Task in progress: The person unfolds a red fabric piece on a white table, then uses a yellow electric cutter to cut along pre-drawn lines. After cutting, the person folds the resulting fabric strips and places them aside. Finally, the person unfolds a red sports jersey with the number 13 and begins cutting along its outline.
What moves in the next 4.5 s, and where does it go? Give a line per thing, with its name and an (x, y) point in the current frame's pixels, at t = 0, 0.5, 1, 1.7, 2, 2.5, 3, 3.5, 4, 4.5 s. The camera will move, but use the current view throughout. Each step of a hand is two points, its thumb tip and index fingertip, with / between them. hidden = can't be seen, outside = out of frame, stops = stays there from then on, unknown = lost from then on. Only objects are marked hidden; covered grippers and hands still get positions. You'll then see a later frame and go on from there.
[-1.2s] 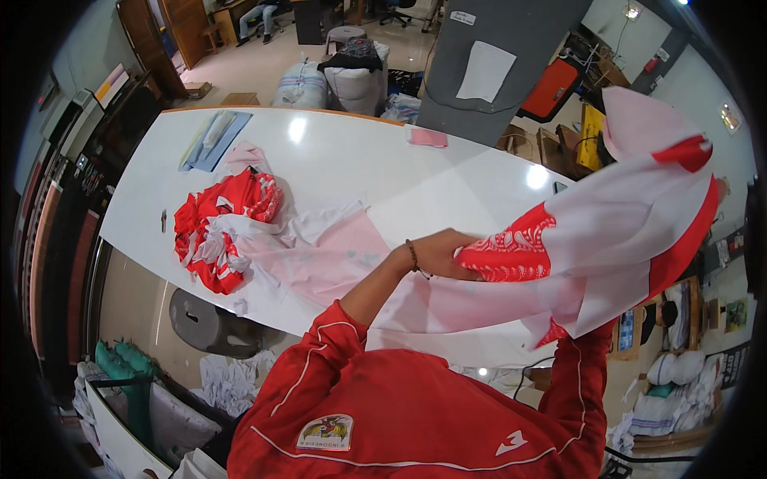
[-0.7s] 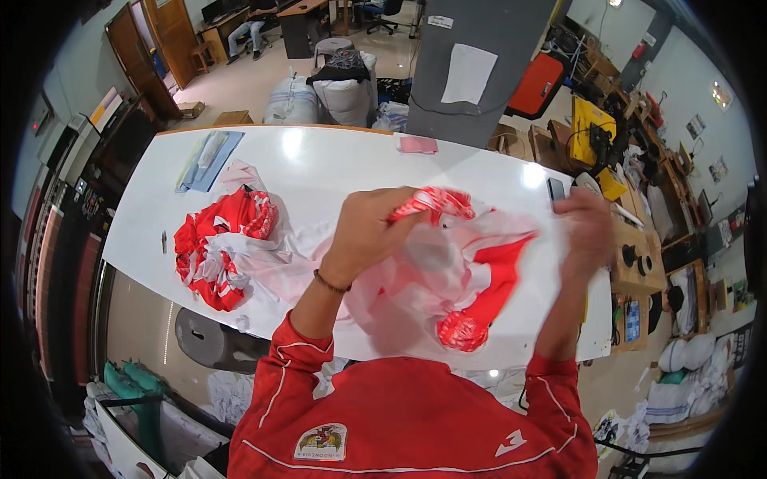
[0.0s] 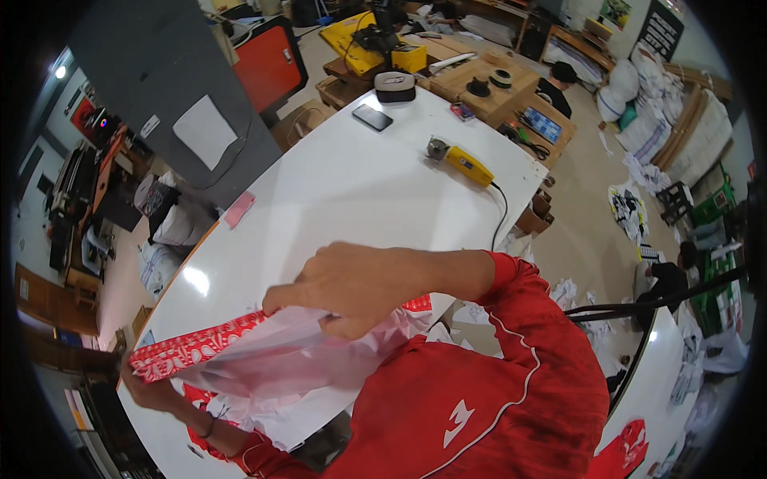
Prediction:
red and white number 13 jersey fabric: (288, 353) (299, 229) (257, 194) (298, 246) (303, 260) (312, 281) (305, 257) (260, 229) (297, 257) (301, 259)
left hand: (141, 358)/(128, 353) (86, 351)/(82, 346) (64, 340)/(53, 330) (209, 416)/(203, 413) (255, 388)/(239, 386) (337, 362)/(316, 345) (174, 356)/(165, 354) (114, 369)/(103, 349) (245, 406)/(229, 387) (295, 372)/(280, 364)
right hand: (334, 324)/(290, 307) (407, 82)/(409, 67) (412, 48)/(401, 32) (438, 226)/(433, 221) (444, 242)/(434, 233) (449, 214)/(443, 205) (444, 108)/(442, 99) (445, 82)/(434, 62) (462, 193)/(458, 185) (448, 228)/(443, 213)

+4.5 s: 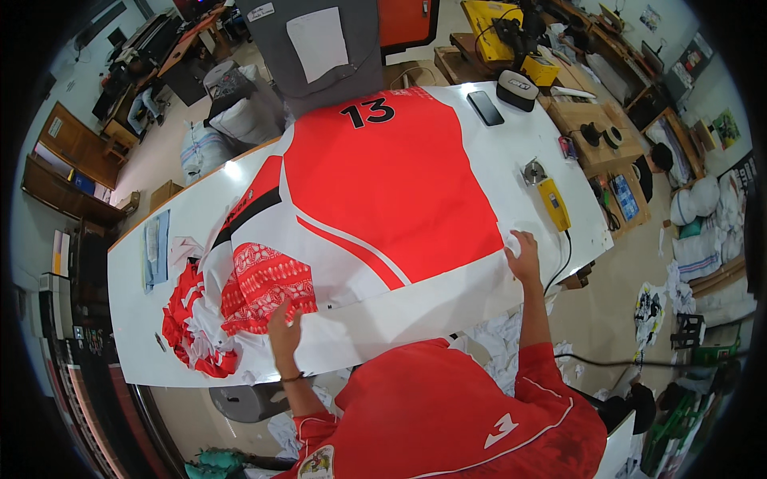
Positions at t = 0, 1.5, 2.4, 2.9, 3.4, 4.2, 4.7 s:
red and white number 13 jersey fabric: (360, 210) (378, 223) (374, 233) stops
yellow electric cutter: (551, 201) (546, 197) (552, 217) (556, 267) (543, 306) (537, 334) (535, 331)
left hand: (301, 315)/(289, 300) (402, 299)/(387, 282) (351, 190)/(321, 179) (421, 254)/(397, 228) (410, 298)/(385, 271) (383, 320)/(358, 302) (381, 318)/(359, 304)
right hand: (508, 250)/(511, 233) (548, 213)/(565, 199) (546, 235)/(548, 230) (542, 286)/(550, 275) (531, 328)/(546, 310) (527, 359)/(546, 334) (526, 349)/(546, 321)

